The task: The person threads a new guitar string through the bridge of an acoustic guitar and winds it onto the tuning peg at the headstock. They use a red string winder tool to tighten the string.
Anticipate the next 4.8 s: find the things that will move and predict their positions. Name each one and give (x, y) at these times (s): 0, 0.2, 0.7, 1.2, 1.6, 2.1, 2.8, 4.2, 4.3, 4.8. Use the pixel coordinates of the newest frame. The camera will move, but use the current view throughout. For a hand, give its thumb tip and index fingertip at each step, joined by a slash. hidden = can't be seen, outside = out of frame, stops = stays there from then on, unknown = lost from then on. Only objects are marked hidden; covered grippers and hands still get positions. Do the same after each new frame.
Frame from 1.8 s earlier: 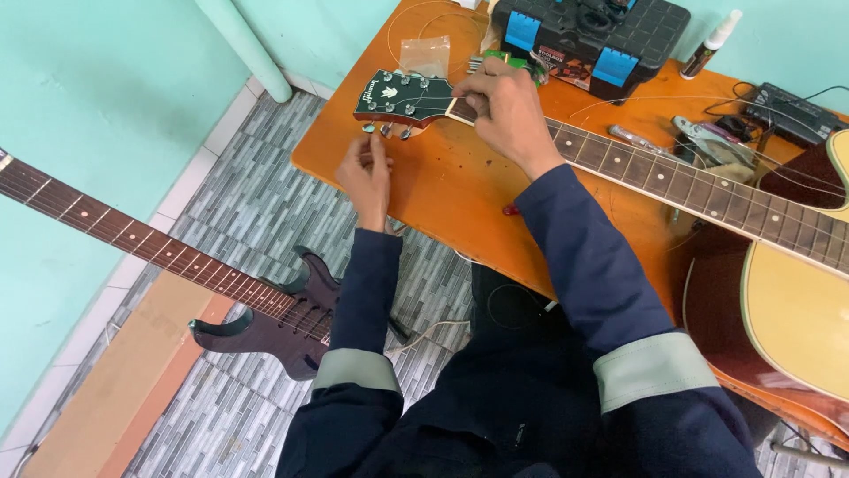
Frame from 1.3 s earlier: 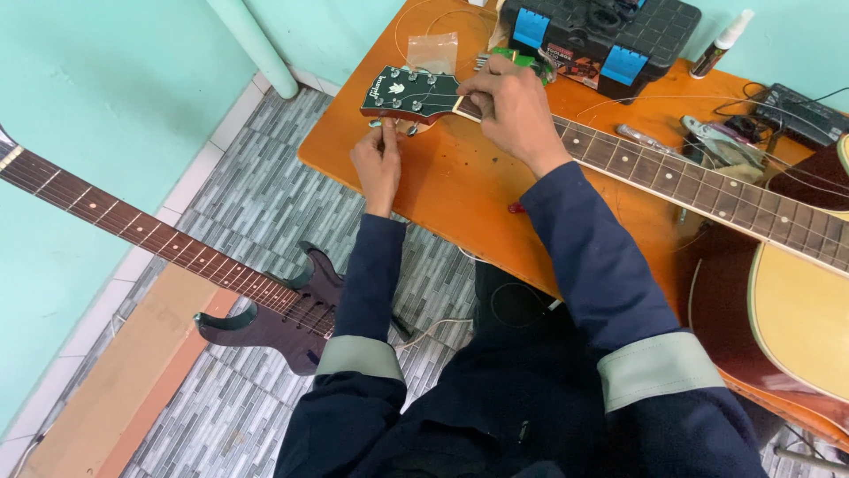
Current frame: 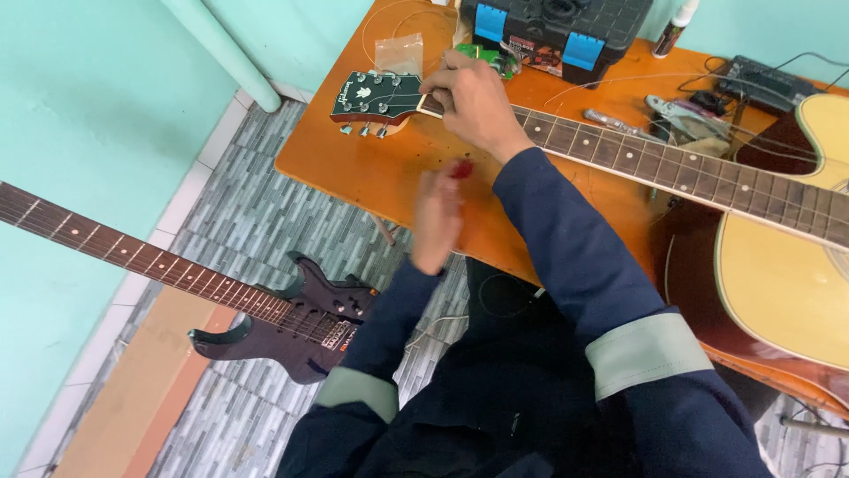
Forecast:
red string winder: (458, 171) (377, 170) (362, 144) (362, 139) (362, 134) (363, 137) (364, 137) (364, 136) (367, 137) (357, 130)
left hand: (446, 190)/(462, 164) (383, 174)/(380, 163) (365, 150)/(354, 136) (366, 144)/(357, 130) (371, 142)/(360, 149) (374, 138)/(363, 153) (373, 138)/(363, 149) (375, 156)/(371, 163) (379, 155)/(374, 164) (339, 125)/(346, 145)
right hand: (445, 88)/(426, 92) (445, 88)/(427, 93) (446, 88)/(427, 92) (417, 110)/(420, 89) (436, 131)/(422, 88) (441, 92)/(447, 92) (432, 99)/(423, 98) (449, 125)/(430, 102) stops

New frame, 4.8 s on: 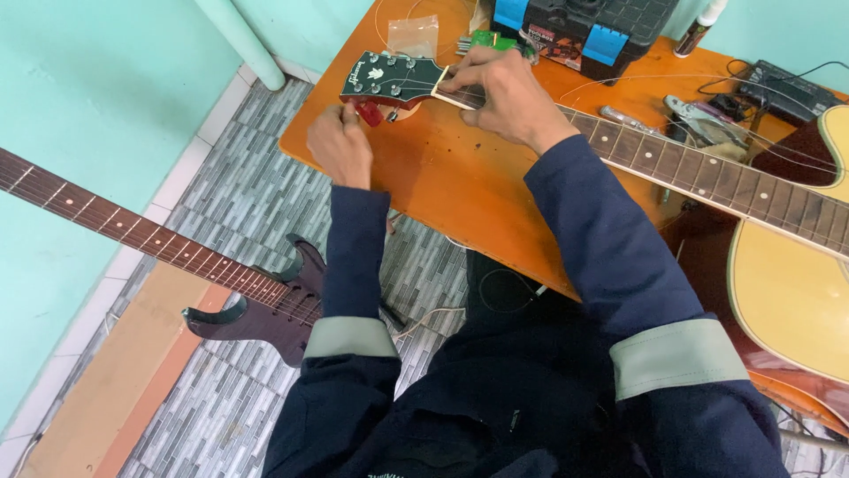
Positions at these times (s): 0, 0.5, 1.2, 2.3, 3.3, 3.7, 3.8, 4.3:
red string winder: (367, 113) (370, 121) (370, 122) (374, 120) (380, 117) (370, 131) stops
left hand: (348, 107)/(355, 128) (365, 136)/(367, 146) (367, 136)/(366, 149) (375, 144)/(371, 167) (386, 137)/(385, 150) (380, 151)/(378, 164) (380, 149)/(379, 163) (380, 137)/(379, 160)
right hand: (464, 112)/(443, 88) (464, 108)/(446, 87) (452, 95)/(427, 79) (441, 93)/(436, 97) (473, 83)/(441, 75) (459, 96)/(432, 87) stops

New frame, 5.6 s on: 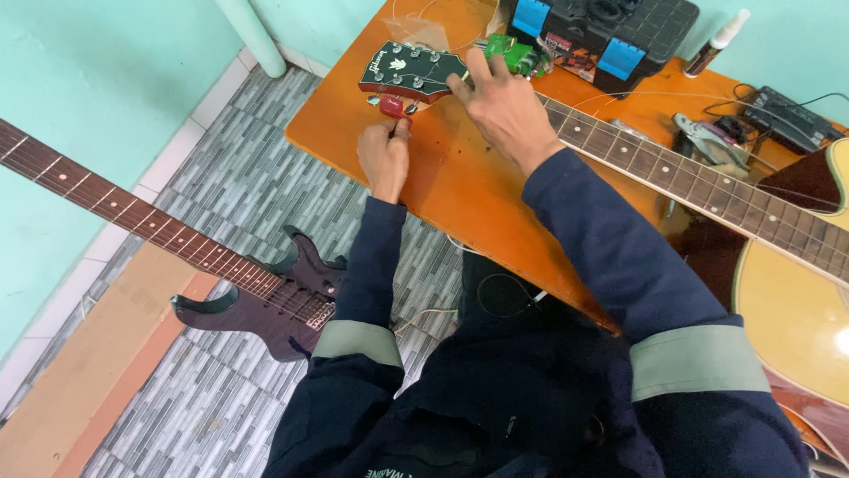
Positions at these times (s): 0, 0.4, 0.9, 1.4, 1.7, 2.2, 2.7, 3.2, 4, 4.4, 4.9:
left hand: (403, 123)/(407, 146) (374, 103)/(386, 120) (392, 98)/(387, 120) (388, 105)/(386, 129) (372, 104)/(397, 112) (384, 110)/(379, 123) (398, 115)/(378, 126) (399, 111)/(378, 126) (399, 112)/(380, 131) (398, 111)/(378, 128) (401, 110)/(373, 116)
right hand: (486, 83)/(463, 74) (493, 86)/(459, 70) (494, 89)/(460, 72) (493, 90)/(461, 71) (496, 91)/(459, 70) (470, 107)/(457, 71) (485, 90)/(498, 86) (491, 94)/(513, 78) (510, 82)/(495, 73) (490, 108)/(476, 77) (493, 135)/(487, 83)

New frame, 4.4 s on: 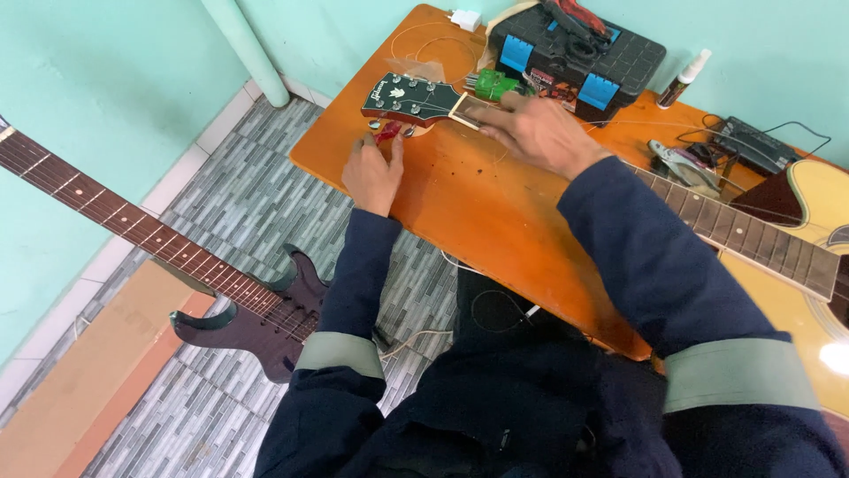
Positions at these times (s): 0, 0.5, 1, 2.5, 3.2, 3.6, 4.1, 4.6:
red string winder: (387, 131) (387, 132) (387, 133) (389, 127) (383, 140) (376, 149) (364, 152) (361, 87)
left hand: (398, 135)/(378, 151) (400, 134)/(374, 140) (399, 134)/(380, 153) (395, 130)/(399, 149) (364, 131)/(358, 161) (358, 145)/(363, 171) (363, 163)/(359, 141) (384, 102)/(375, 81)
right hand: (481, 132)/(469, 104) (485, 155)/(479, 109) (487, 140)/(481, 101) (529, 148)/(487, 115) (524, 157)/(482, 132) (521, 164)/(477, 142) (533, 139)/(494, 109) (536, 147)/(494, 115)

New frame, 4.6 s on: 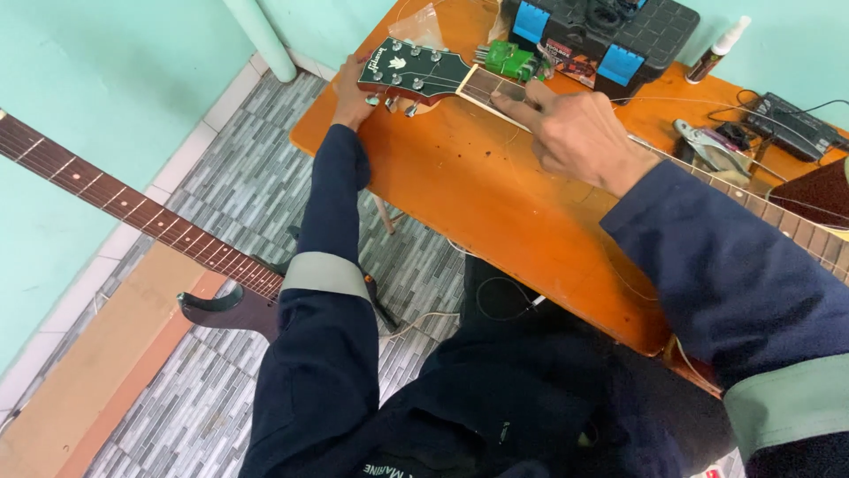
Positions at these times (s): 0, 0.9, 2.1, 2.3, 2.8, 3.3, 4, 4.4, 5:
red string winder: (363, 61) (323, 95) (358, 174) (358, 174) (358, 178) (362, 180) (394, 119) stops
acoustic guitar: (759, 210) (737, 248) (700, 230) (700, 230) (700, 230) (700, 230) (733, 208) stops
left hand: (388, 78)/(379, 55) (335, 102)/(343, 100) (345, 172)/(352, 194) (343, 174)/(363, 185) (368, 182)/(344, 188) (370, 186)/(368, 213) (389, 132)/(377, 127) (403, 122)/(386, 132) (376, 120)/(398, 140)
right hand: (547, 129)/(502, 93) (509, 180)/(462, 156) (505, 181)/(464, 167) (506, 177)/(466, 163) (505, 175)/(468, 167) (512, 178)/(469, 164) (541, 142)/(498, 106) (547, 150)/(498, 106) (544, 149)/(498, 104)

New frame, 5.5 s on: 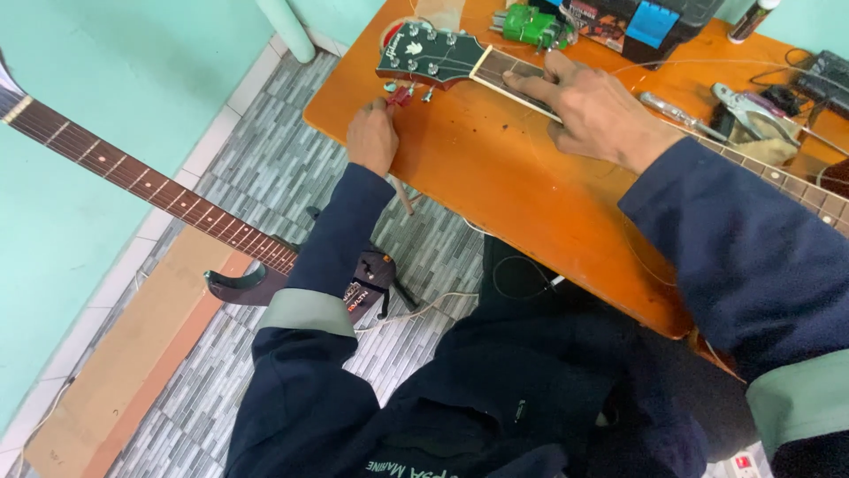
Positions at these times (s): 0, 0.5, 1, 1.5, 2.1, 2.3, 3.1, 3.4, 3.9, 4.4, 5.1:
red string winder: (398, 98) (411, 98) (403, 94) (411, 92) (407, 103) (411, 92) (411, 92) (412, 85) (408, 93) (404, 85) (410, 84)
left hand: (389, 109)/(387, 116) (415, 118)/(404, 139) (377, 87)/(368, 113) (412, 111)/(404, 135) (398, 119)/(390, 133) (413, 114)/(398, 140) (407, 123)/(400, 138) (400, 90)/(388, 118) (400, 118)/(392, 133) (385, 77)/(391, 104) (400, 83)/(395, 111)

